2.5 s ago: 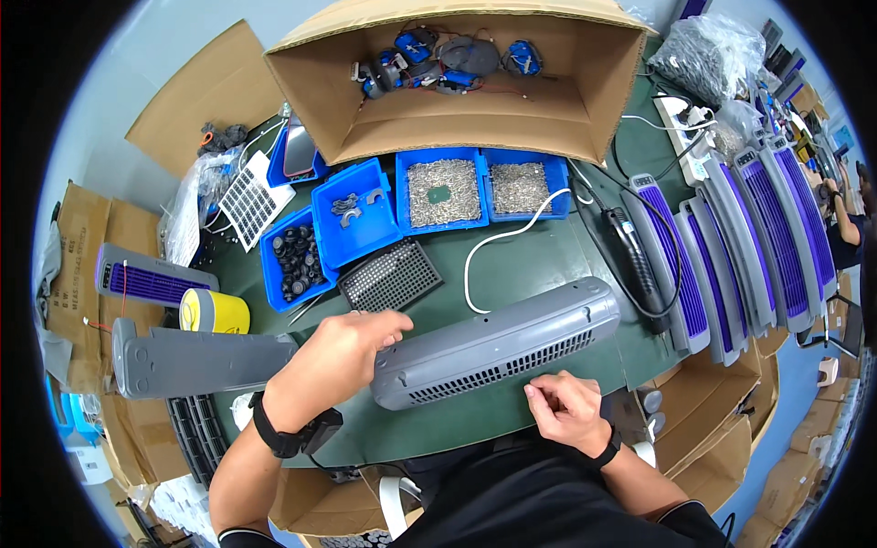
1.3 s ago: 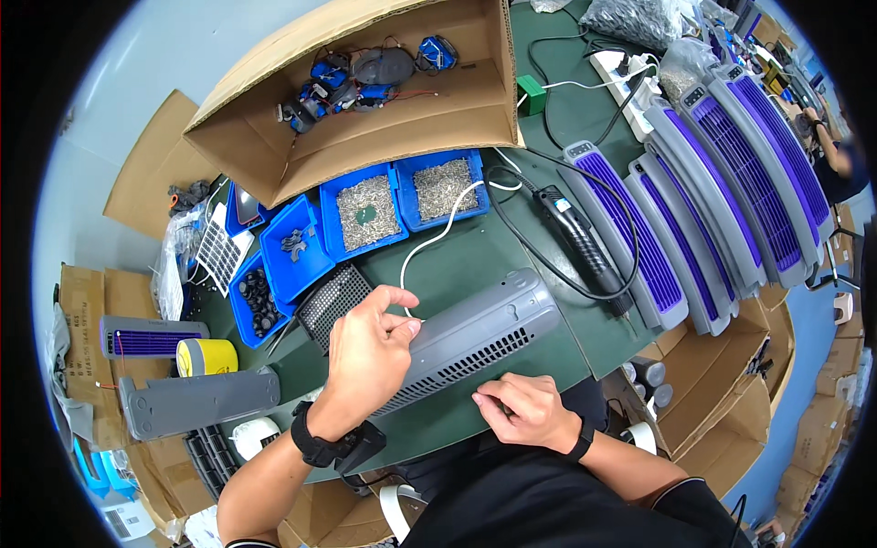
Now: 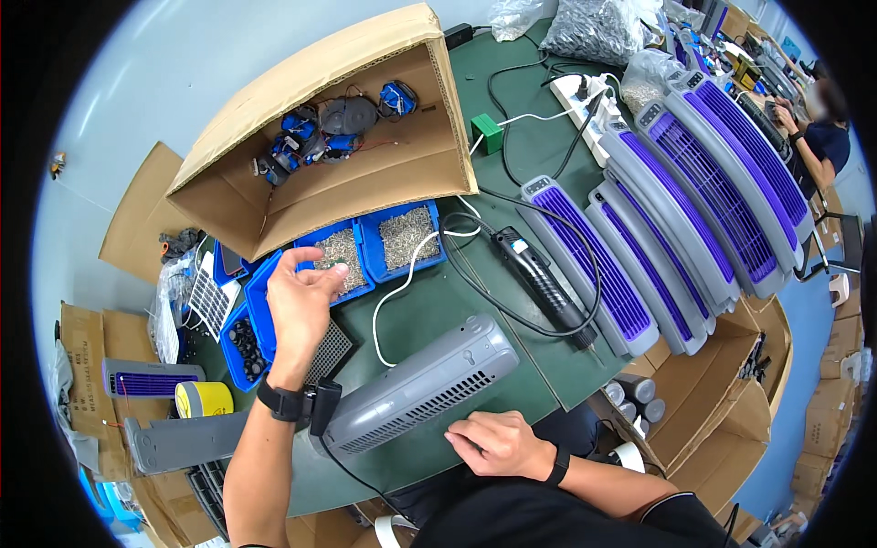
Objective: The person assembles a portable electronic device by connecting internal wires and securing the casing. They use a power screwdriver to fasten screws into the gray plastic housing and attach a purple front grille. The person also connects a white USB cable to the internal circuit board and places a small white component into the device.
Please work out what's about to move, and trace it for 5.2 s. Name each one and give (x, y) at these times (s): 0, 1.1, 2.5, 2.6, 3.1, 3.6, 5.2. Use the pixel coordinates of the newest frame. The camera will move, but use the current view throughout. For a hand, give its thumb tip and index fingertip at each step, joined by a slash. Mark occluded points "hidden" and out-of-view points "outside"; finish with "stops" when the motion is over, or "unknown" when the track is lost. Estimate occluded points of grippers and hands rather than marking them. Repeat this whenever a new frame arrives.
gray tower fan housing with purple grille: (418, 386) (418, 386) (438, 365) (445, 357) (448, 360) (455, 356) (445, 371)
black corded power screwdriver: (543, 284) (543, 284) (608, 308) (597, 329) (558, 355) (549, 331) (566, 342)
left hand: (343, 267)/(323, 256) (453, 324)/(444, 298) (416, 365)/(390, 371) (423, 355)/(395, 366) (425, 355)/(396, 366) (424, 353)/(396, 362) (559, 352)/(518, 298)
right hand: (454, 433)/(459, 431) (453, 434)/(458, 432) (575, 287)/(581, 215) (582, 284)/(580, 239) (500, 333)/(525, 318) (487, 338)/(514, 322) (535, 341)/(536, 266)

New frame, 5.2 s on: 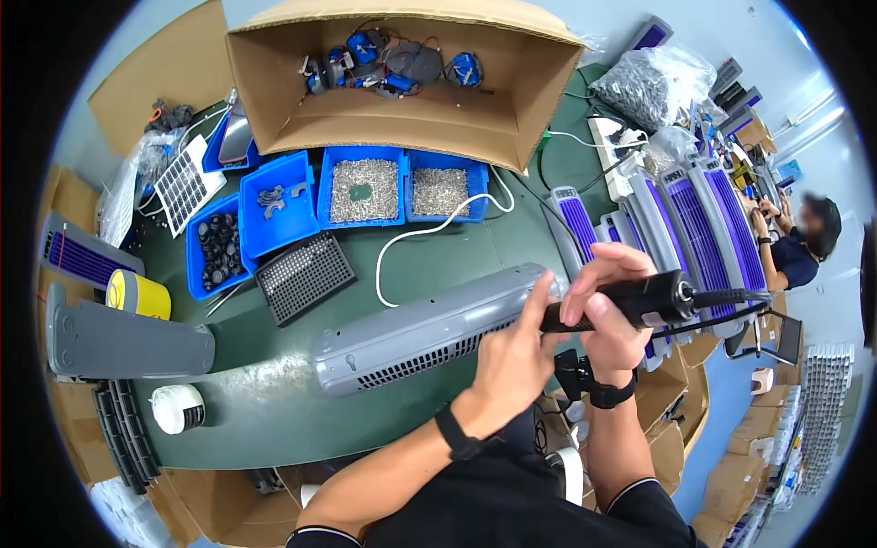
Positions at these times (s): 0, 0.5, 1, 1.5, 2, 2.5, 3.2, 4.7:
gray tower fan housing with purple grille: (436, 332) (438, 333) (436, 335) (436, 340) (436, 339) (452, 325) (448, 324) (467, 330)
black corded power screwdriver: (619, 304) (620, 308) (613, 312) (619, 315) (615, 313) (619, 304) (619, 298) (581, 330)
left hand: (558, 334)/(545, 273) (553, 342)/(536, 265) (555, 355)/(506, 265) (555, 343)/(540, 272) (555, 343)/(544, 268) (377, 355)/(345, 305) (351, 346)/(340, 322) (414, 346)/(375, 302)
right hand: (586, 302)/(599, 243) (595, 314)/(603, 243) (601, 320)/(607, 251) (604, 322)/(614, 257) (597, 319)/(604, 261) (565, 305)/(590, 281) (565, 300)/(587, 283) (517, 330)/(539, 314)

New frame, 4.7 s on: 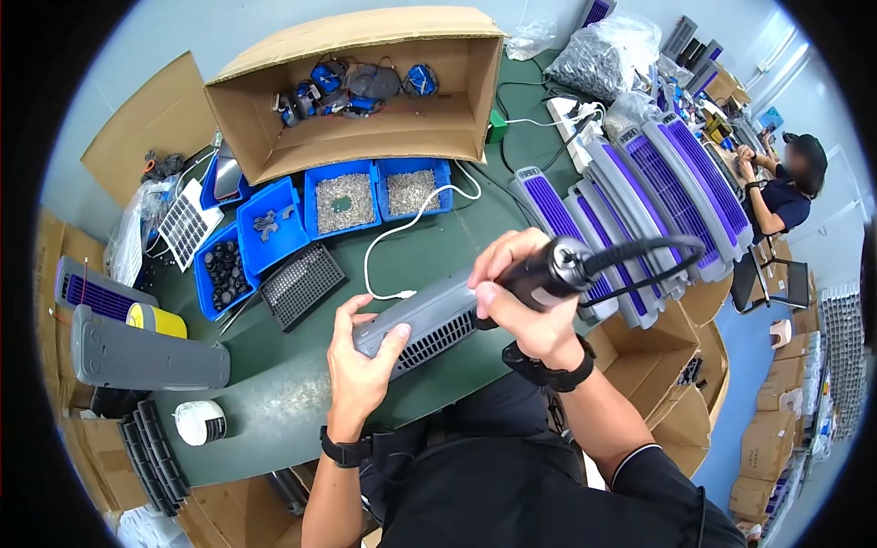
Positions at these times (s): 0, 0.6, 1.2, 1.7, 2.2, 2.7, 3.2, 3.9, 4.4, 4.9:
gray tower fan housing with purple grille: (452, 311) (454, 314) (475, 290) (475, 288) (480, 290) (483, 284) (482, 290) (464, 335) (470, 332) (460, 335)
black corded power screwdriver: (537, 279) (524, 280) (500, 345) (484, 364) (436, 395) (423, 330) (447, 362) (377, 292) (377, 316) (357, 329)
left hand: (404, 330)/(366, 297) (404, 326)/(367, 299) (402, 322)/(377, 293) (404, 322)/(378, 293) (413, 330)/(384, 295) (406, 324)/(387, 296) (421, 334)/(385, 294) (362, 357)/(350, 320) stops
right hand: (478, 289)/(494, 271) (459, 298)/(479, 282) (434, 368)/(452, 334) (414, 371)/(429, 348) (378, 387)/(382, 370) (379, 361)/(391, 337) (387, 378)/(398, 354) (324, 326)/(330, 294) (327, 333)/(331, 307) (317, 355)/(323, 322)

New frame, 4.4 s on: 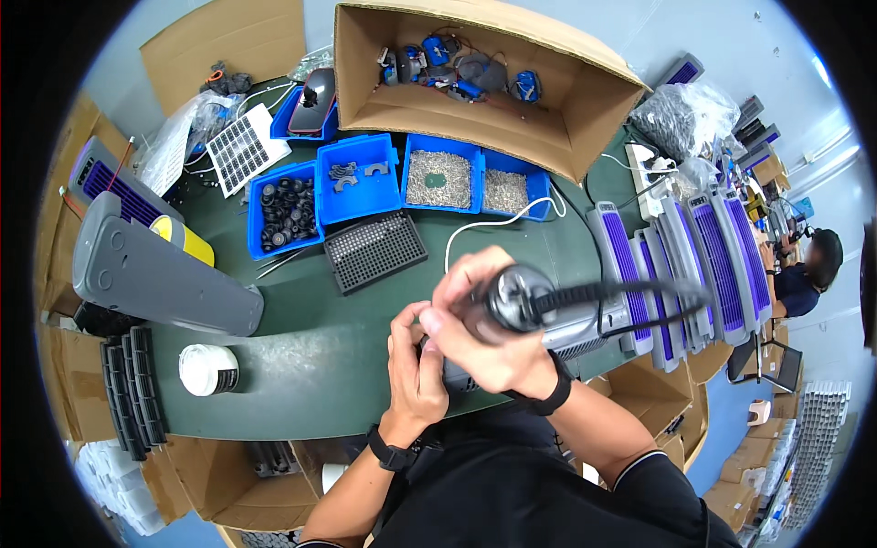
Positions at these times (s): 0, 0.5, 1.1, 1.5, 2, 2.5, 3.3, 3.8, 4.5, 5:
gray tower fan housing with purple grille: (537, 340) (528, 340) (495, 355) (491, 356) (482, 355) (478, 357) (480, 353) (477, 384) (464, 349) (466, 352)
black corded power screwdriver: (496, 307) (490, 316) (586, 291) (582, 303) (651, 289) (638, 282) (688, 285) (592, 297) (584, 278) (584, 278)
left hand: (431, 344)/(421, 304) (430, 342)/(421, 304) (424, 346)/(396, 308) (420, 350)/(394, 314) (397, 351)/(373, 313) (377, 354)/(353, 316) (379, 358)/(350, 319) (391, 434)/(371, 381) (318, 334)/(350, 337) (324, 333)/(355, 339)
right hand: (429, 311)/(450, 286) (430, 333)/(453, 301) (526, 290)/(556, 268) (515, 306)/(547, 278) (593, 288)/(626, 265) (600, 269)/(622, 258) (652, 262)/(664, 249) (581, 272)/(594, 249) (558, 348)/(549, 304) (557, 350)/(554, 304)

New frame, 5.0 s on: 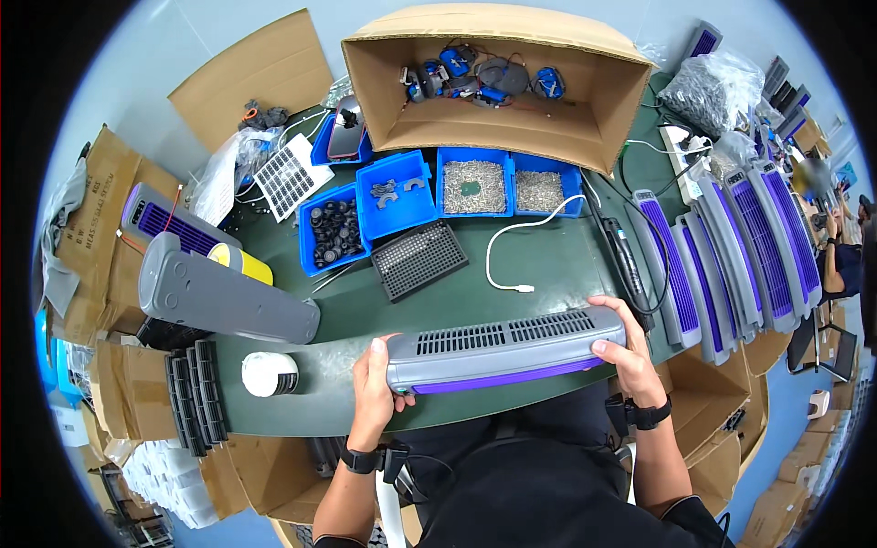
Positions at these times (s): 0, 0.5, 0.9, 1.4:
gray tower fan housing with purple grille: (507, 351) (525, 356) (766, 452) (656, 377)
left hand: (374, 338)/(406, 343) (373, 336)/(413, 339) (579, 427)/(603, 390) (510, 356)/(509, 344)
right hand: (596, 346)/(593, 300) (631, 365)/(619, 305) unknown

